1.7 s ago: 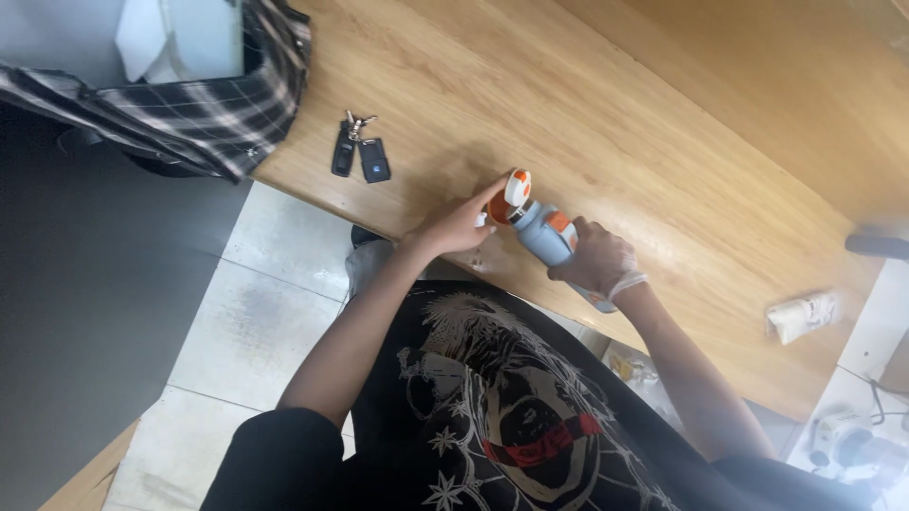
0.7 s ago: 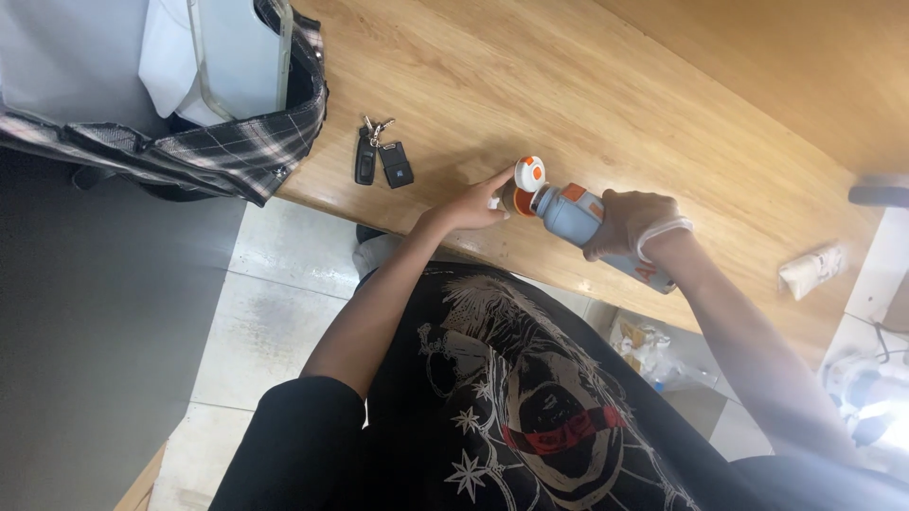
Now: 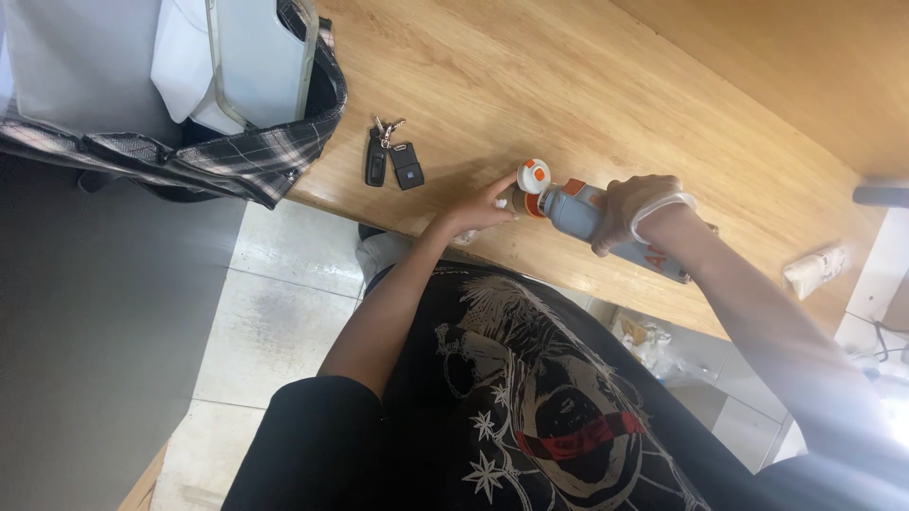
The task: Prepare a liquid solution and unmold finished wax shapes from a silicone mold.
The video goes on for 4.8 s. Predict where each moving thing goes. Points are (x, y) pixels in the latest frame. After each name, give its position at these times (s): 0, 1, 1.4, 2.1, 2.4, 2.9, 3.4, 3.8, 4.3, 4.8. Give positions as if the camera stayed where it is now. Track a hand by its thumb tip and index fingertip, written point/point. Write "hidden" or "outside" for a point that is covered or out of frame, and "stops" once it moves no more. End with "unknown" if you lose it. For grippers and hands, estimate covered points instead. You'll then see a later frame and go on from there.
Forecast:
light blue thermos bottle: (599, 226) (601, 235) (587, 243) (610, 258) (615, 255) (613, 246) (606, 268) (619, 255) (621, 250) (608, 243)
white flip-top stopper with orange button: (534, 179) (545, 174) (575, 185) (651, 236) (653, 254) (644, 260) (650, 269) (659, 250) (639, 237) (619, 225)
crumpled white tissue: (500, 203) (511, 193) (542, 195) (652, 249) (647, 251) (639, 255) (624, 212) (597, 232) (594, 192) (560, 173)
left hand: (516, 220)/(521, 169) (522, 206)/(537, 158) (545, 203)/(584, 163) (688, 283)/(660, 190) (706, 288)/(671, 218) (674, 260)/(640, 218) (644, 288)/(667, 242) (671, 263)/(662, 228) (634, 229)/(647, 211) (604, 234)/(635, 197)
right hand: (604, 257)/(616, 223) (593, 267)/(608, 228) (577, 272)/(599, 227) (585, 250)/(586, 220) (582, 260)/(602, 226) (589, 267)/(625, 229) (580, 266)/(602, 235) (577, 258)/(606, 228) (582, 247)/(611, 221) (577, 242)/(617, 209)

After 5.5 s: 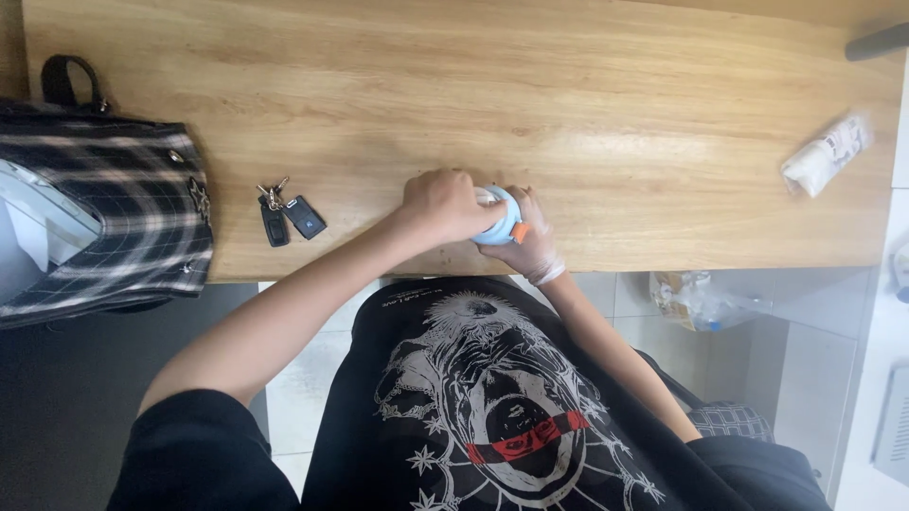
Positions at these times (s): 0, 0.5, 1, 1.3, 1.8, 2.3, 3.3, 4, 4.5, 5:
light blue thermos bottle: (503, 226) (503, 241) (608, 240) (627, 235) (497, 219) (472, 220) (472, 220) (477, 217) (513, 207) (581, 202)
white flip-top stopper with orange button: (487, 202) (479, 244) (398, 239) (406, 252) (376, 259) (353, 270) (352, 271) (373, 253) (493, 158) (582, 158)
crumpled white tissue: hidden hidden (355, 294) (365, 301) (362, 323) (355, 288) (355, 290) (364, 270) (463, 178) (498, 162)
left hand: (502, 210)/(462, 200) (484, 258)/(479, 209) (378, 211)/(399, 263) (381, 225)/(402, 278) (387, 256)/(395, 263) (383, 274)/(377, 265) (384, 274)/(378, 272) (395, 256)/(380, 247) (506, 171)/(469, 149) (578, 175)/(537, 147)
right hand: (479, 243)/(504, 190) (479, 262)/(502, 207) (537, 243)/(596, 192) (554, 248)/(633, 183) (498, 253)/(519, 197) (495, 253)/(506, 206) (497, 256)/(510, 208) (491, 249)/(508, 200) (495, 239)/(533, 186) (540, 229)/(595, 181)

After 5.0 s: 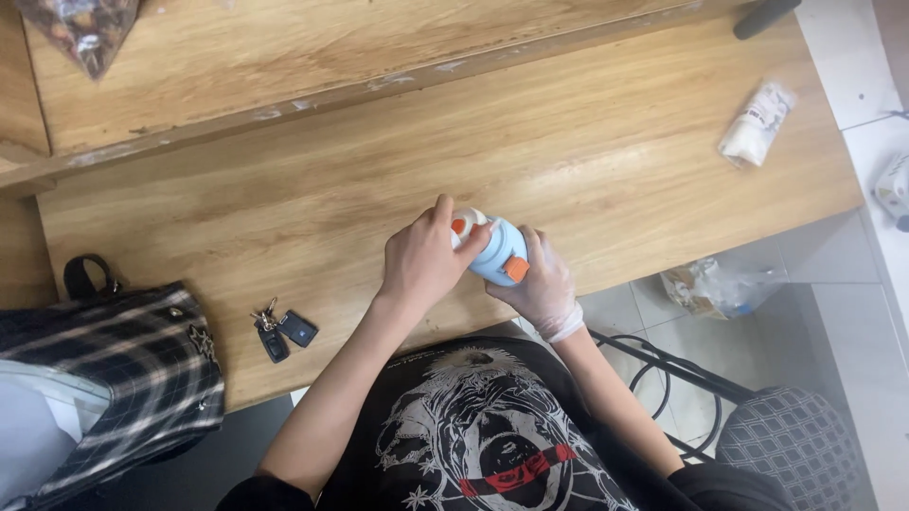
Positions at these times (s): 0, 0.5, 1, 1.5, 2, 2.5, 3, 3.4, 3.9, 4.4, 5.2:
light blue thermos bottle: (498, 253) (497, 243) (446, 245) (417, 332) (371, 366) (343, 401) (256, 277) (275, 232) (257, 240) stops
white flip-top stopper with orange button: (466, 226) (484, 194) (381, 222) (371, 311) hidden outside (187, 272) (241, 215) (214, 228) stops
orange-lined steel thermos cup: (407, 280) (407, 280) (407, 280) (407, 280) (407, 280) (407, 280) (407, 280) (407, 280) (407, 280) (405, 283) (350, 358)
crumpled white tissue: (416, 243) (436, 219) (377, 255) (277, 358) (317, 453) (250, 492) outside outside (363, 346) (400, 299) (292, 403)
left hand: (490, 231)/(453, 217) (495, 224)/(448, 160) (448, 242)/(365, 199) (382, 378)/(330, 291) (364, 399)/(233, 389) (320, 471)/(194, 386) outside (274, 487)/(247, 470) (400, 339)/(353, 310) (425, 293)/(394, 265) (426, 380)/(309, 280)
right hand: (490, 281)/(519, 227) (471, 273)/(504, 208) (437, 283)/(451, 206) (442, 357)/(408, 309) (377, 391)/(351, 331) (377, 419)/(335, 367) (282, 292)/(265, 245) (288, 244)/(283, 205) (429, 220)/(438, 196) (542, 269)/(548, 257) (491, 195)/(477, 180)

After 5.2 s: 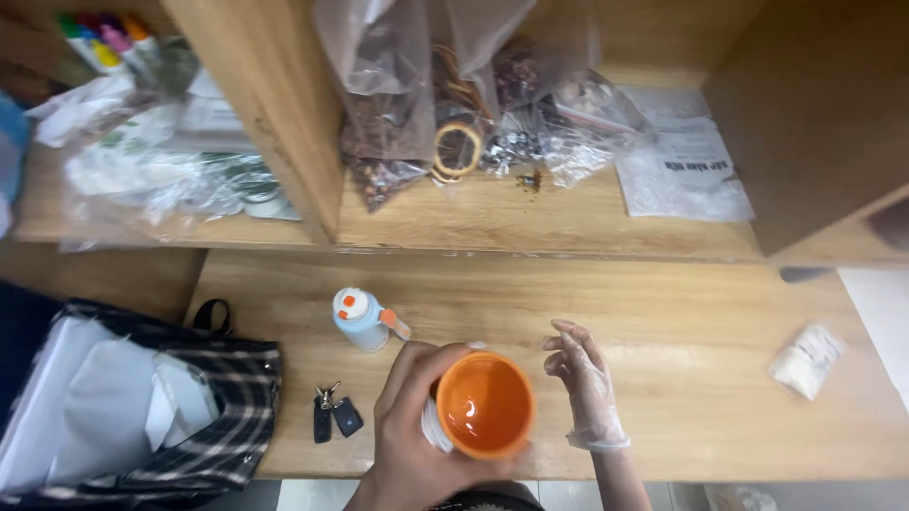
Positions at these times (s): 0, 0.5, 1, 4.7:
right hand: (568, 340)/(557, 325) (510, 362)/(497, 355) (483, 351)/(470, 346) unknown

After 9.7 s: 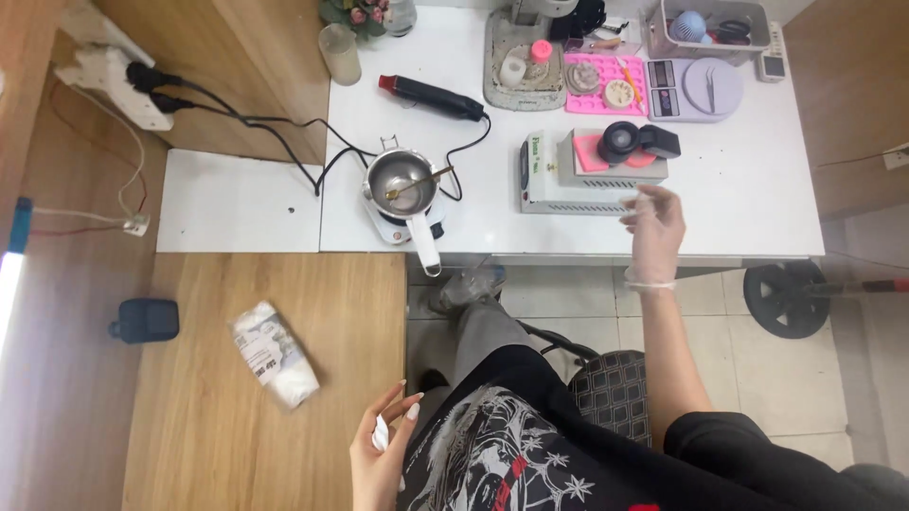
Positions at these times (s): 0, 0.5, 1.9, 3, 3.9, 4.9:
crumpled white tissue: (381, 433) (506, 218) (591, 162) (598, 178) (598, 149) hidden
black handheld mini fan: (632, 142) (626, 144) (656, 124) (632, 127) (648, 101) (639, 122)
left hand: (412, 413)/(399, 387) (539, 207)/(528, 191) (619, 150)/(597, 139) (608, 164)/(600, 148) (610, 135)/(596, 123) outside
right hand: (643, 199)/(641, 189) (642, 157)/(638, 112) (665, 120)/(654, 118) (638, 127)/(636, 120) (655, 104)/(648, 96) (644, 124)/(641, 117)

